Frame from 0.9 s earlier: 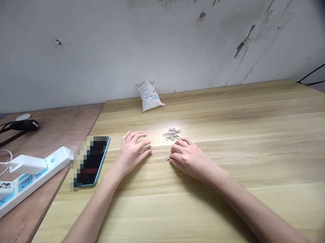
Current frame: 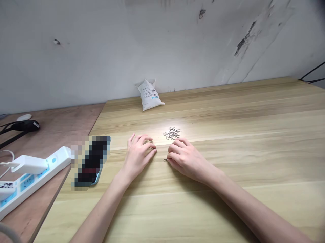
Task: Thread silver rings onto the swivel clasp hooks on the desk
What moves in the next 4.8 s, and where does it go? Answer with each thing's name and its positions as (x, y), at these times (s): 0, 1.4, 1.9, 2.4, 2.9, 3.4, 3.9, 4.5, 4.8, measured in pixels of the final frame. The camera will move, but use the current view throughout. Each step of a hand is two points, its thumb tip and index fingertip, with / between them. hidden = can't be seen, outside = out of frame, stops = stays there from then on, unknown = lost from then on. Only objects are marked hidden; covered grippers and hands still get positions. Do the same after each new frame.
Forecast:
silver swivel clasp: (166, 159) (165, 160) (165, 160) (165, 160) (166, 152) stops
small silver ring: (154, 148) (156, 149) (159, 148) (157, 146) (163, 153) (165, 154) (165, 153) (167, 156) (167, 155)
left hand: (155, 149)/(156, 149) (154, 149)/(155, 151) (157, 149)/(157, 151) (157, 148)/(157, 149) (161, 152)/(161, 155) (162, 154)/(162, 156) (163, 154)/(164, 156) (165, 156)/(166, 157) (165, 156)/(167, 158)
right hand: (169, 156)/(172, 161) (168, 156)/(173, 161) (168, 156)/(172, 161) (169, 156)/(172, 161) (170, 152)/(171, 153) (170, 153)/(170, 151) (168, 153)/(167, 156) stops

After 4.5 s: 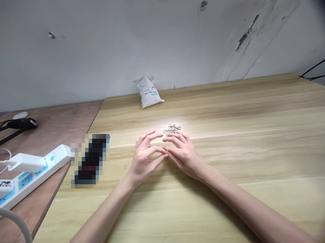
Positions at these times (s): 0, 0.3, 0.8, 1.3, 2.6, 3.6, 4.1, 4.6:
left hand: (165, 153)/(166, 155) (165, 154)/(167, 155) (162, 150)/(164, 150) (161, 149)/(163, 150) (159, 150)/(160, 151) (149, 146)/(147, 148) (152, 146)/(152, 149) (153, 149)/(153, 152)
right hand: (168, 150)/(164, 152) (168, 150)/(165, 152) (167, 152)/(162, 152) (167, 151)/(162, 150) (169, 150)/(170, 156) (189, 147)/(187, 150) (188, 149)/(187, 152) (189, 148)/(184, 150)

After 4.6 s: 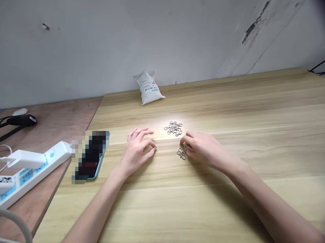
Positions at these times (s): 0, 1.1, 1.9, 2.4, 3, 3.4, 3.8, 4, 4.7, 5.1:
silver swivel clasp: hidden hidden (187, 146) (187, 141) (183, 147) (169, 148) (168, 148) (168, 148) (167, 149) (166, 151)
small silver ring: (155, 147) (157, 146) (159, 146) (160, 145) (159, 145) (163, 147) (165, 148) (165, 148) (165, 149) (165, 151)
left hand: (153, 147)/(154, 149) (155, 146)/(157, 148) (159, 148)/(157, 150) (159, 147)/(157, 149) (157, 145)/(158, 148) (159, 146)/(162, 148) (160, 147)/(163, 149) unknown
right hand: (190, 146)/(185, 147) (189, 145)/(176, 144) (189, 143)/(190, 147) (190, 144)/(195, 148) (188, 146)/(189, 149) (173, 147)/(174, 148) (172, 148)/(173, 149) (172, 148)/(173, 149) (170, 149)/(173, 150) (169, 151)/(168, 152)

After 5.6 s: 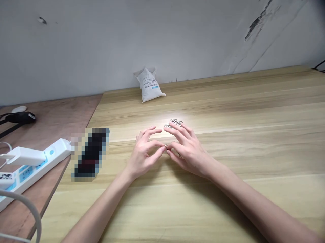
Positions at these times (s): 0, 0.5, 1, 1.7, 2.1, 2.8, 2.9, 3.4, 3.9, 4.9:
silver swivel clasp: (167, 148) (176, 138) (185, 131) (189, 129) stops
small silver ring: (166, 147) hidden hidden (186, 130) (186, 130) (186, 130) (186, 130) (186, 130) hidden hidden
silver swivel clasp: hidden hidden hidden (178, 153) (181, 151) (179, 146) (178, 144) (174, 147) (167, 145) (166, 146)
small silver ring: hidden hidden hidden (154, 147) (156, 147) (159, 145) (159, 145) (161, 147) stops
left hand: (162, 148)/(165, 150) (162, 152)/(164, 153) (141, 142)/(141, 141) (149, 145)/(149, 145) (155, 148)/(154, 149) (157, 145)/(157, 148) (156, 145)/(158, 147) (159, 147)/(160, 149) stops
right hand: (169, 148)/(170, 149) (168, 152)/(166, 154) (184, 136)/(186, 138) (188, 152)/(187, 155) (192, 151)/(192, 153) (185, 149)/(191, 151) (184, 148)/(189, 150) (179, 148)/(174, 151) (173, 145)/(170, 146) (171, 144)/(168, 147)

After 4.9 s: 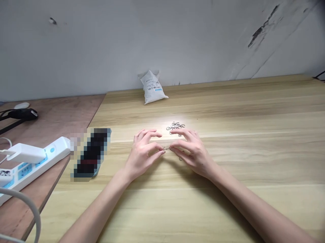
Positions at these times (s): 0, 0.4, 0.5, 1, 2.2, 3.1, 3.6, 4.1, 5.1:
silver swivel clasp: (168, 148) (168, 152) (168, 152) hidden (169, 145) (166, 148) (173, 137) hidden hidden
silver swivel clasp: (181, 159) (181, 159) (181, 159) (181, 159) (181, 159) (181, 159) (181, 159) (182, 156) (168, 152)
left hand: (163, 150)/(162, 152) (165, 152)/(167, 150) (164, 152)/(165, 153) (159, 148)/(160, 150) (164, 145)/(166, 146) (161, 146)/(162, 146) (147, 143)/(148, 140) (143, 149)/(141, 151) (162, 153)/(163, 155)
right hand: (173, 146)/(171, 149) (172, 149)/(169, 151) (173, 149)/(170, 151) (170, 154)/(173, 155) (170, 147)/(169, 148) (169, 149)/(167, 149) (175, 141)/(173, 139) (189, 153)/(185, 155) (172, 153)/(171, 155)

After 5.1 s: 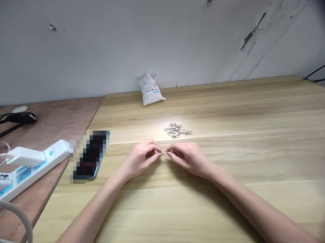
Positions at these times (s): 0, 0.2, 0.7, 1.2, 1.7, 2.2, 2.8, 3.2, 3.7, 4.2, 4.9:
silver swivel clasp: (166, 153) (164, 154) (167, 152) (170, 155) (169, 148) (165, 149) (169, 147) (169, 150) (167, 151) (166, 152) (168, 151)
left hand: (160, 154)/(161, 156) (161, 153)/(162, 157) (161, 153)/(164, 152) (162, 156)/(168, 155) (162, 153)/(163, 154) (161, 153)/(164, 153) (158, 150)/(160, 153) (159, 151)/(161, 154) (159, 152)/(162, 155) (160, 153)/(162, 155) (160, 153)/(164, 153)
right hand: (170, 154)/(169, 156) (168, 155)/(168, 158) (167, 152)/(171, 159) (169, 154)/(176, 162) (169, 146)/(169, 153) (165, 150)/(163, 157) (171, 148)/(166, 142) (171, 150)/(169, 153) (172, 151)/(166, 153) (171, 153)/(166, 155) (171, 150)/(169, 153)

